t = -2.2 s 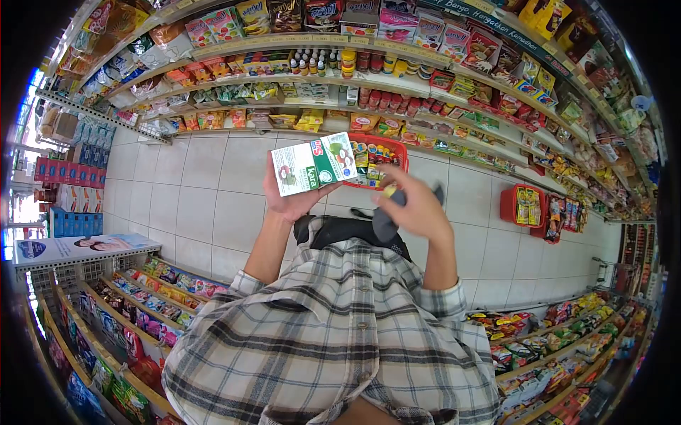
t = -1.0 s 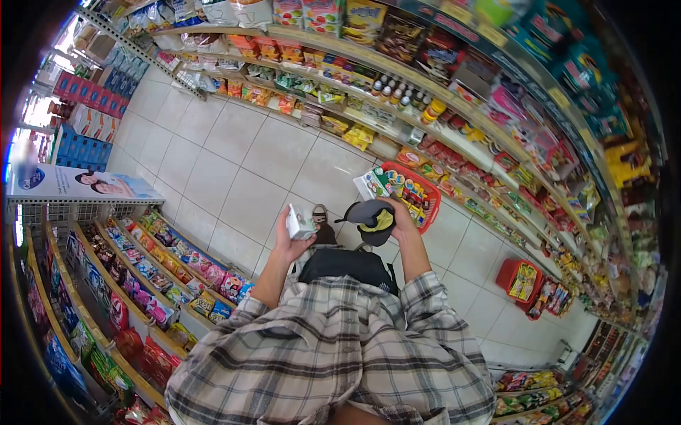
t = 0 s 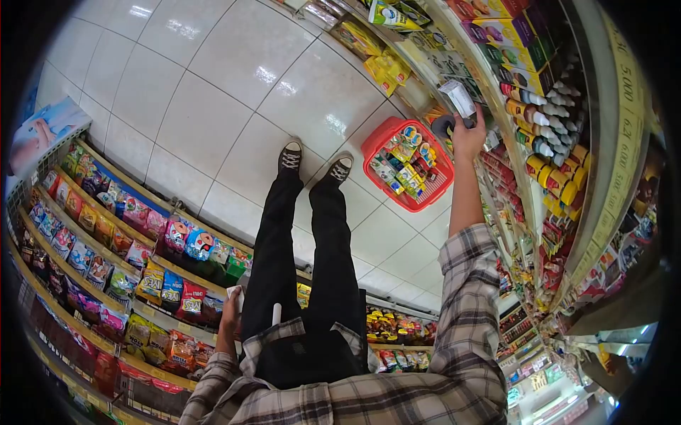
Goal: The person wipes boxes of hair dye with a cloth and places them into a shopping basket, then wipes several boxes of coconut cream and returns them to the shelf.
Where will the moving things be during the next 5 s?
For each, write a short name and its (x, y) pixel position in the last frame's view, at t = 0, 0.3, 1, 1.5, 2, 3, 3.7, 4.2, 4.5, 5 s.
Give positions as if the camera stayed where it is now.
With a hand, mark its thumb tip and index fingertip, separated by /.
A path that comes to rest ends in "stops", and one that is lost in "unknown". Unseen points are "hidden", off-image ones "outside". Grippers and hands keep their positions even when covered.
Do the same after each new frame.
white Kara coconut cream box: (235, 295) (232, 285) (274, 244) (321, 193) (324, 203) (460, 93) (466, 93) hidden hidden hidden
grey and yellow cloth: (444, 126) (437, 123) (436, 123) (328, 240) (369, 210) (452, 126) (424, 198) (349, 295) (363, 284) hidden
left hand: (236, 289)/(243, 289) (233, 273)/(235, 273) (276, 238)/(275, 229) (309, 185)/(334, 168) (317, 181)/(332, 200) (235, 288)/(237, 290) (235, 262)/(234, 263) (323, 198)/(317, 189) (383, 185)/(388, 175) (373, 165)/(383, 151)
right hand: (456, 114)/(476, 103) (451, 108)/(470, 99) (451, 107)/(466, 96) (336, 210)/(339, 185) (345, 220)/(337, 184) (464, 110)/(481, 96) (427, 189)/(437, 193) (341, 295)/(346, 293) (359, 285)/(366, 282) (330, 302)/(329, 302)

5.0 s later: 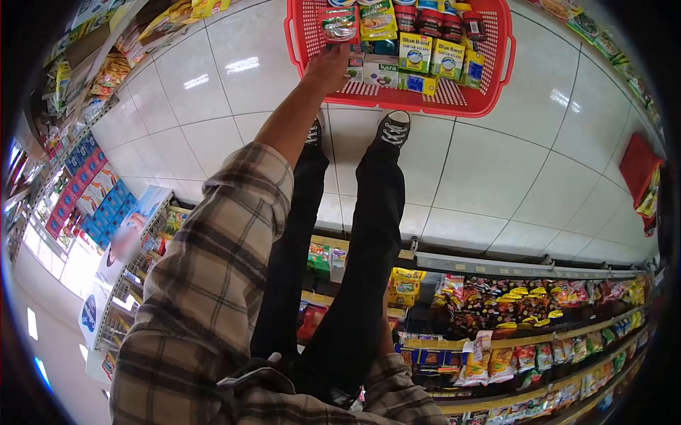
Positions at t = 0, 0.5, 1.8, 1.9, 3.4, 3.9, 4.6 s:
grey and yellow cloth: hidden hidden (216, 212) (222, 255) (169, 201) (217, 248) (206, 240)
green and white Sun Kara coconut cream box: (350, 70) (352, 73) (218, 275) (200, 256) (199, 250) (125, 227) (162, 222)
left hand: (345, 78)/(343, 49) (345, 93)/(340, 66) (193, 282)/(195, 257) (167, 261)/(180, 236) (183, 301)/(137, 251) (128, 280)/(81, 214) (149, 247)/(129, 209)
right hand: (365, 313)/(374, 310) (374, 279)/(384, 281) (214, 210)/(238, 178) (217, 255)/(236, 227) (208, 219)/(179, 206) (214, 203)/(204, 193) (193, 200)/(193, 185)

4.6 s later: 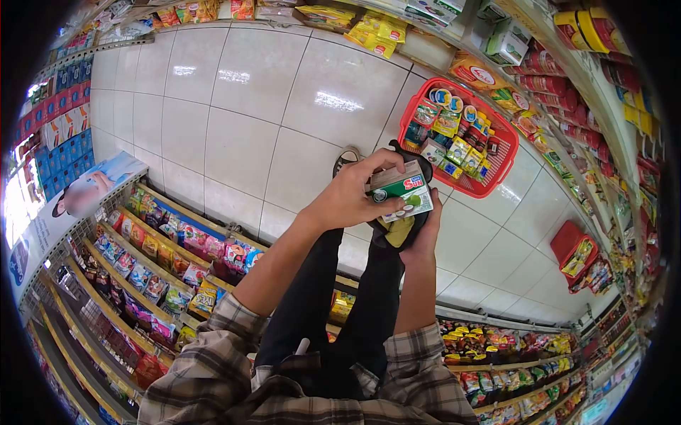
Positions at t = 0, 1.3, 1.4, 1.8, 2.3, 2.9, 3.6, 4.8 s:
grey and yellow cloth: (402, 218) (396, 169) (404, 180) (395, 203) (426, 172) (400, 199) (384, 210) (381, 199)
green and white Sun Kara coconut cream box: (401, 192) (372, 97) (363, 64) (400, 45) (435, 133) (415, 170) (387, 180) hidden
left hand: (399, 205)/(402, 170) (366, 97)/(362, 59) (359, 71)/(348, 33) (394, 65)/(398, 15) (434, 44)/outside (455, 15)/outside outside outside
right hand: (437, 191)/(405, 179) (426, 144)/(396, 140) (431, 158)/(406, 155) (409, 187)/(417, 172) (453, 144)/(440, 142) (421, 173)/(411, 173) (399, 189)/(394, 186) (405, 168)/(386, 174)

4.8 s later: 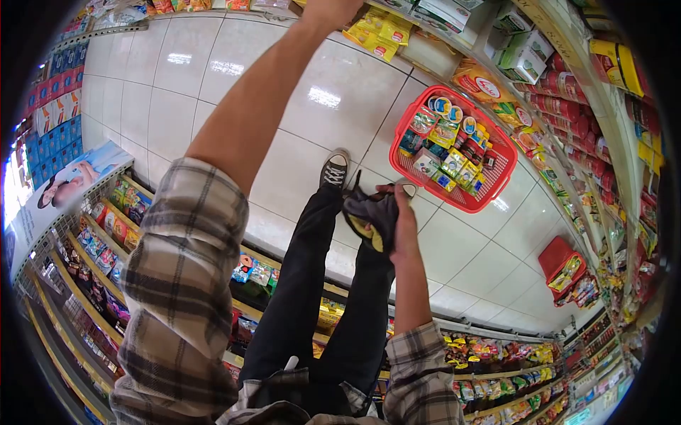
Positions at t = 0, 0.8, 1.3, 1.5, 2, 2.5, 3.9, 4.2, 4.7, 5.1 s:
grey and yellow cloth: (371, 218) (355, 247) (358, 252) (355, 251) (368, 281) (384, 275) (386, 260) (372, 222) (376, 278) (419, 230)
white Kara coconut cream box: (427, 161) (427, 161) (427, 161) (427, 161) (427, 161) (433, 163) (366, 262) (377, 266) (393, 252) (381, 210)
left hand: outside outside (476, 26)/outside (480, 27)/outside (451, 170)/(451, 141) (430, 173)/(429, 149) (355, 234)/(363, 236) (365, 234)/(382, 239) (394, 272)/(393, 230) (380, 226)/(374, 181)
right hand: (400, 186)/(379, 189) (374, 222)/(362, 228) (372, 223)/(359, 230) (376, 224)/(362, 231) (391, 265)/(375, 265) (404, 265)/(390, 258) (397, 234)/(385, 229) (392, 234)/(373, 220) (408, 247)/(387, 234) (407, 230)/(422, 220)

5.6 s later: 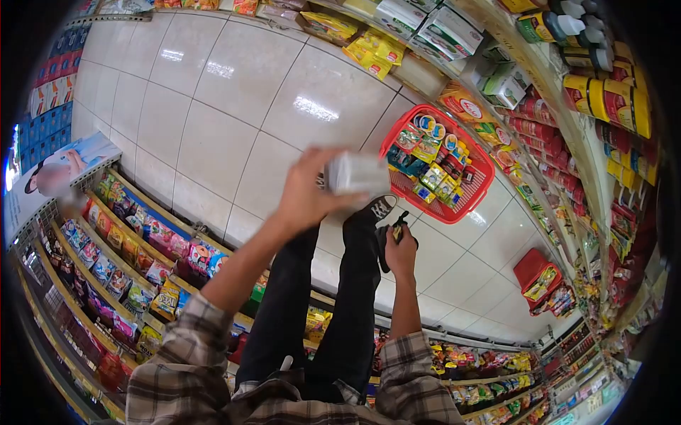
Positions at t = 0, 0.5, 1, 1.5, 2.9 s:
grey and yellow cloth: (394, 240) (361, 265) (363, 263) (372, 259) (389, 250)
yellow Blue Band box: (433, 176) (433, 176) (433, 176) (433, 176) (449, 185)
left hand: (356, 196)/(348, 150) (378, 8)/outside (386, 9)/outside (397, 133)/(395, 121) (448, 190)/(439, 175)
right hand: (390, 227)/(400, 225) (362, 255)/(370, 255) (368, 253)/(370, 255) (367, 253)/(366, 251) (386, 244)/(381, 238)

